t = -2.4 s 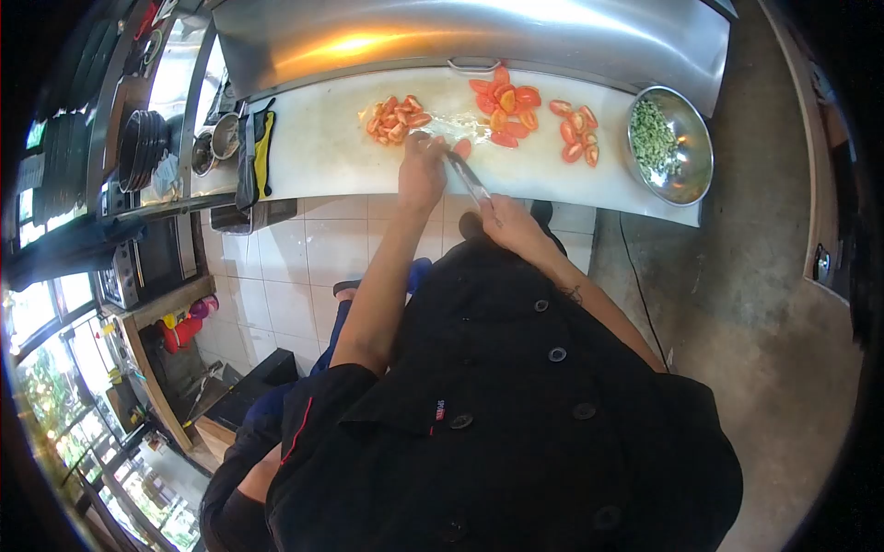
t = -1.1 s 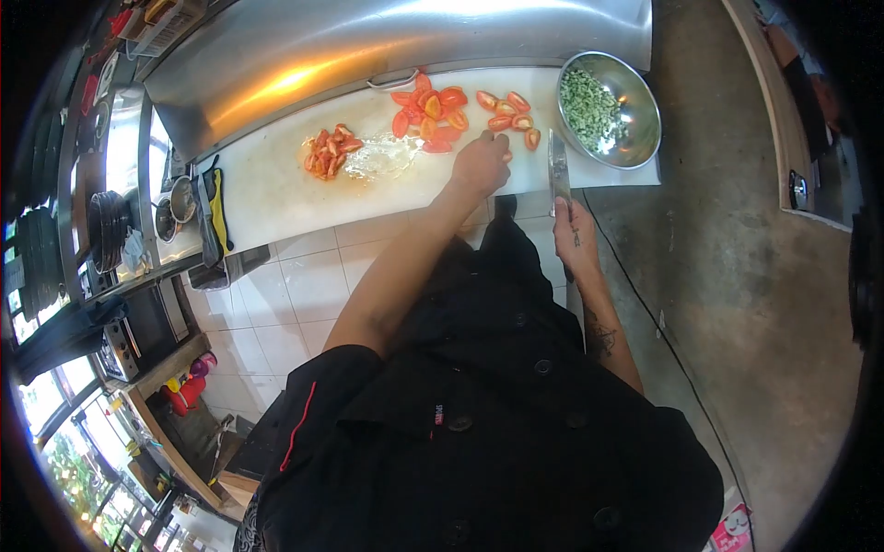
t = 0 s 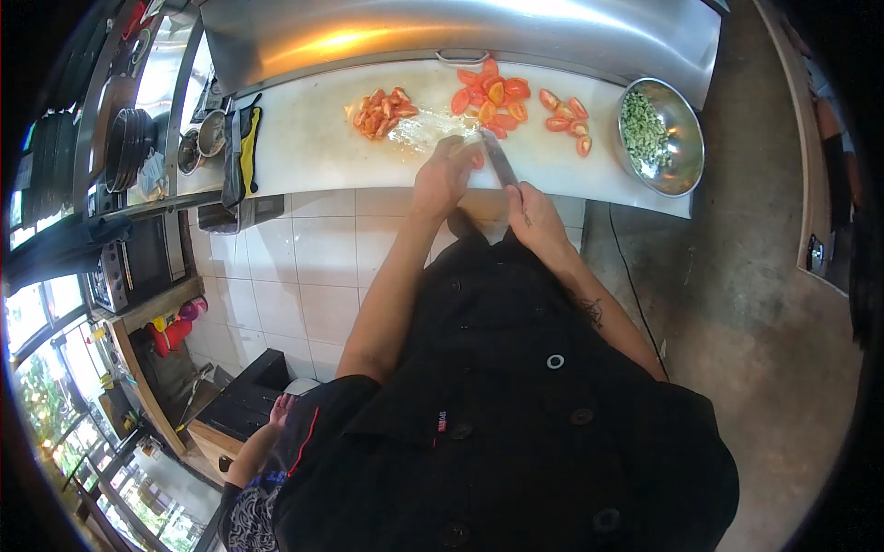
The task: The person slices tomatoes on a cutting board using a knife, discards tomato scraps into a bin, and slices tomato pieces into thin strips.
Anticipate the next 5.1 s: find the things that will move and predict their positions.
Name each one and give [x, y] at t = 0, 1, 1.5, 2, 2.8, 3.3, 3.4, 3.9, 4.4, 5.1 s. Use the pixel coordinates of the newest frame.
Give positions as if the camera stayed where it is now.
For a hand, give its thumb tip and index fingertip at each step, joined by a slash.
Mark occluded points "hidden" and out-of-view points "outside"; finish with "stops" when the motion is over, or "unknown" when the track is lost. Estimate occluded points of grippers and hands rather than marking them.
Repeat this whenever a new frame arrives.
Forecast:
steel kitchen knife: [500, 163] [498, 169] [492, 176] [479, 182] [509, 170] [598, 170] [602, 174] [587, 166] [476, 155] [478, 164]
tomato wedge: [477, 159] [469, 156] [467, 154] [465, 152] [494, 134] [494, 134] [494, 134] hidden hidden hidden
tomato wedge: [558, 124] [558, 124] [558, 124] [558, 124] [558, 124] [558, 124] [558, 124] [520, 142] [455, 151] [451, 152]
left hand: [471, 162]/[471, 146] [464, 165]/[460, 161] [459, 164]/[458, 162] [461, 162]/[458, 168] [415, 123]/[420, 113] [512, 131]/[511, 123] [547, 135]/[546, 125] [534, 150]/[519, 146] [451, 158]/[446, 155] [457, 154]/[443, 159]
right hand: [511, 189]/[516, 201] [510, 191]/[513, 206] [501, 192]/[504, 211] [485, 200]/[491, 208] [526, 197]/[525, 205] [596, 199]/[588, 210] [597, 203]/[588, 216] [591, 198]/[583, 212] [492, 177]/[503, 188] [490, 184]/[492, 201]

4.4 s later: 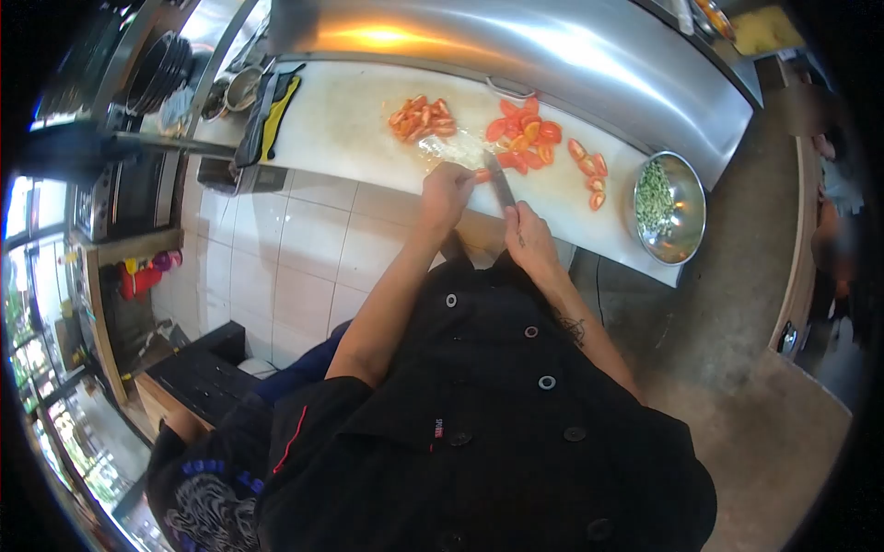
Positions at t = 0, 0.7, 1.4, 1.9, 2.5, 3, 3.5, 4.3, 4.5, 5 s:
steel kitchen knife: [500, 184] [498, 193] [490, 198] [479, 193] [477, 199] [503, 176] [590, 239] [592, 231] [587, 216] [589, 213]
tomato wedge: [576, 149] [576, 149] [576, 149] [576, 149] [576, 149] [576, 149] [576, 149] [562, 176] [558, 184] [549, 189]
left hand: [476, 180]/[471, 177] [483, 178]/[467, 179] [474, 178]/[468, 177] [468, 172]/[466, 178] [465, 176]/[463, 166] [453, 139]/[443, 121] [510, 156]/[498, 148] [547, 198]/[550, 186] [559, 187]/[555, 171] [551, 198]/[553, 187]
right hand: [510, 209]/[516, 221] [505, 214]/[501, 230] [498, 216]/[498, 227] [483, 215]/[486, 224] [480, 214]/[480, 232] [510, 206]/[504, 215] [586, 266]/[573, 277] [585, 262]/[574, 275] [583, 245]/[573, 258] [586, 238]/[578, 250]

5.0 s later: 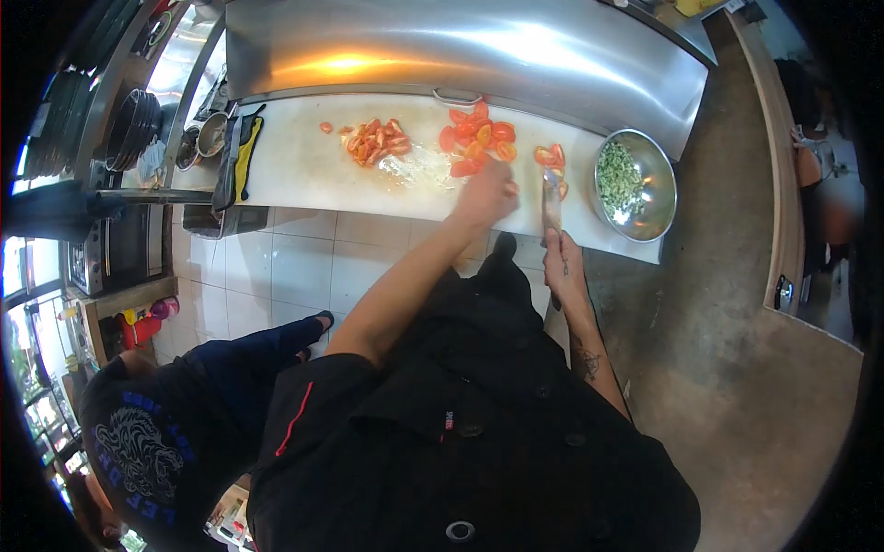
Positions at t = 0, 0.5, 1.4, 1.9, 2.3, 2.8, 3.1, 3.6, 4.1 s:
steel kitchen knife: [551, 204] [454, 195] [457, 194] [456, 196] [447, 205] [436, 208] [434, 206] [412, 192] [534, 208]
tomato wedge: [510, 188] [429, 183] [427, 185] [429, 184] [424, 185] [419, 184] [421, 183] [425, 181] hidden
left hand: [513, 197]/[513, 186] [429, 186]/[424, 185] [426, 188]/[422, 186] [428, 188]/[426, 184] [430, 186]/[426, 186] [423, 189]/[418, 192] [422, 190]/[415, 194] [353, 141]/[349, 133] [454, 146]/[455, 133]
right hand: [551, 230]/[546, 243] [468, 216]/[477, 223] [469, 217]/[478, 228] [467, 217]/[472, 231] [458, 227]/[459, 240] [441, 223]/[449, 232] [438, 222]/[446, 233] [414, 201]/[427, 226] [537, 235]/[530, 256]

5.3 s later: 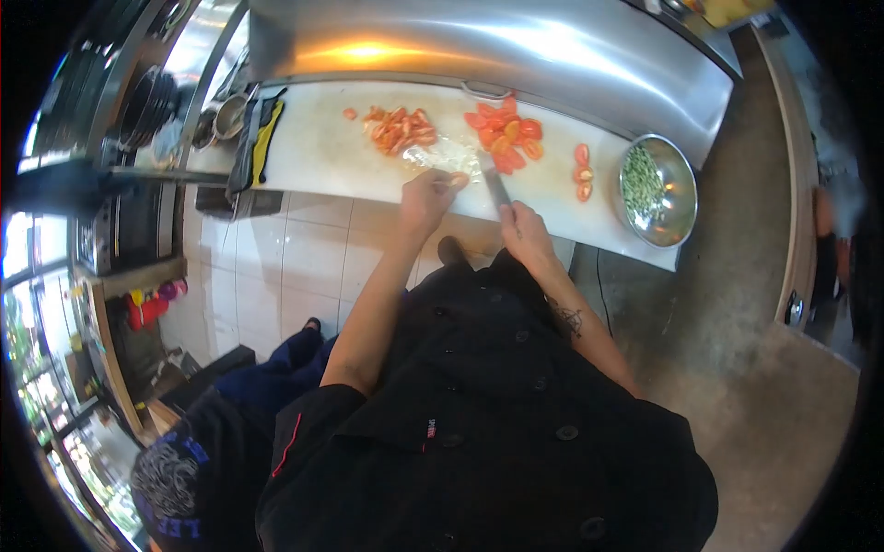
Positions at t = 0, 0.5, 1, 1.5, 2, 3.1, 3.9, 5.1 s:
steel kitchen knife: [497, 190] [479, 183] [480, 194] [472, 187] [462, 202] [539, 194] [599, 230] [476, 184]
tomato wedge: [583, 175] [583, 175] [583, 175] [583, 175] [583, 175] [583, 175] hidden [456, 174]
left hand: [464, 183]/[449, 180] [459, 183]/[451, 179] [451, 182]/[448, 170] [452, 181]/[447, 180] [447, 184]/[439, 184] [433, 154]/[433, 144] [587, 191]/[598, 186] [450, 179]/[447, 173]
right hand: [500, 210]/[504, 218] [490, 208]/[497, 220] [489, 212]/[494, 225] [481, 211]/[483, 229] [469, 217]/[474, 226] [538, 223]/[532, 235] [591, 251]/[581, 266] [486, 214]/[493, 222]

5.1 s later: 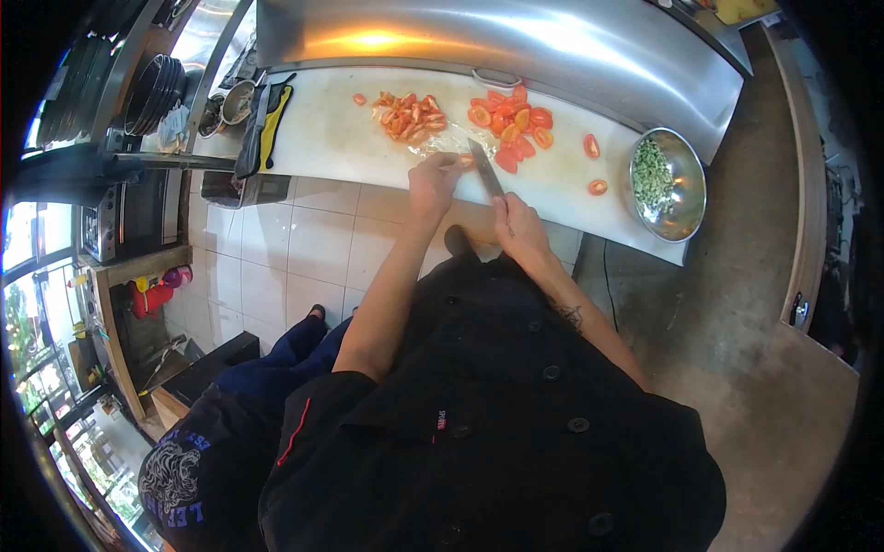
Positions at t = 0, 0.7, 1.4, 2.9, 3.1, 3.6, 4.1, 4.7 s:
steel kitchen knife: [486, 171] [495, 174] [492, 173] [500, 191] [541, 199] [601, 223] [479, 189] [501, 170]
tomato wedge: [466, 160] [475, 160] [473, 161] [479, 116] stops
tomato wedge: [591, 146] [591, 146] [591, 146] [591, 146] [591, 146] [586, 127] [541, 135] [472, 153]
left hand: [460, 165]/[456, 160] [467, 165]/[464, 156] [464, 164]/[460, 161] [455, 164]/[457, 156] [440, 146]/[442, 137] [598, 163]/[592, 143] [455, 147]/[457, 135] [466, 159]/[459, 136]
right hand: [495, 201]/[502, 210] [503, 200]/[510, 215] [501, 195]/[501, 215] [509, 224]/[509, 233] [547, 228]/[543, 239] [591, 252]/[580, 262] [496, 214]/[501, 220] [511, 199]/[517, 212]

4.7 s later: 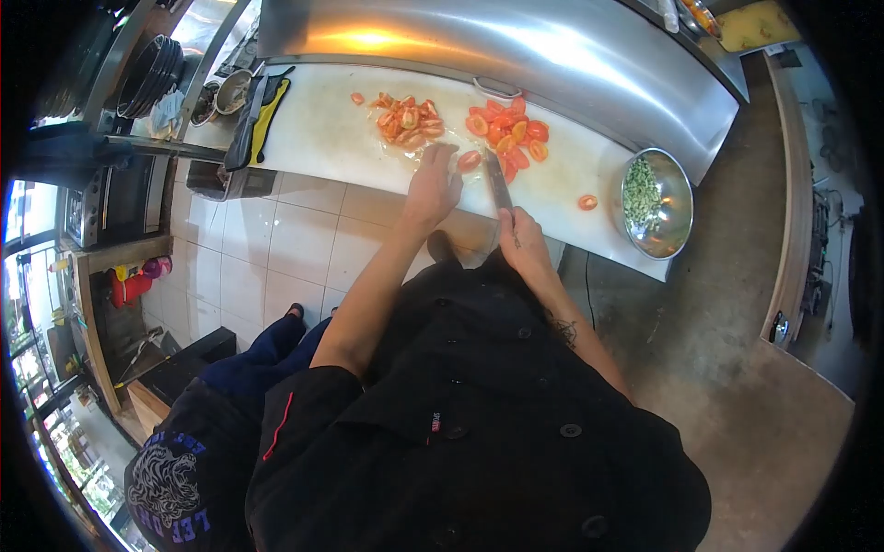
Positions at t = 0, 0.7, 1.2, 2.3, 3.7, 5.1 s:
steel kitchen knife: [496, 181] [500, 179] [499, 185] [481, 203] [469, 179] [630, 247]
left hand: [463, 168]/[457, 144] [474, 170]/[475, 165] [473, 172]/[470, 168] [466, 163]/[458, 159] [454, 177]/[443, 171] [583, 212]/[585, 203]
right hand: [504, 210]/[508, 222] [506, 208]/[511, 221] [504, 210]/[507, 224] [492, 232]/[492, 242] [490, 208]/[498, 211] [608, 261]/[594, 263]

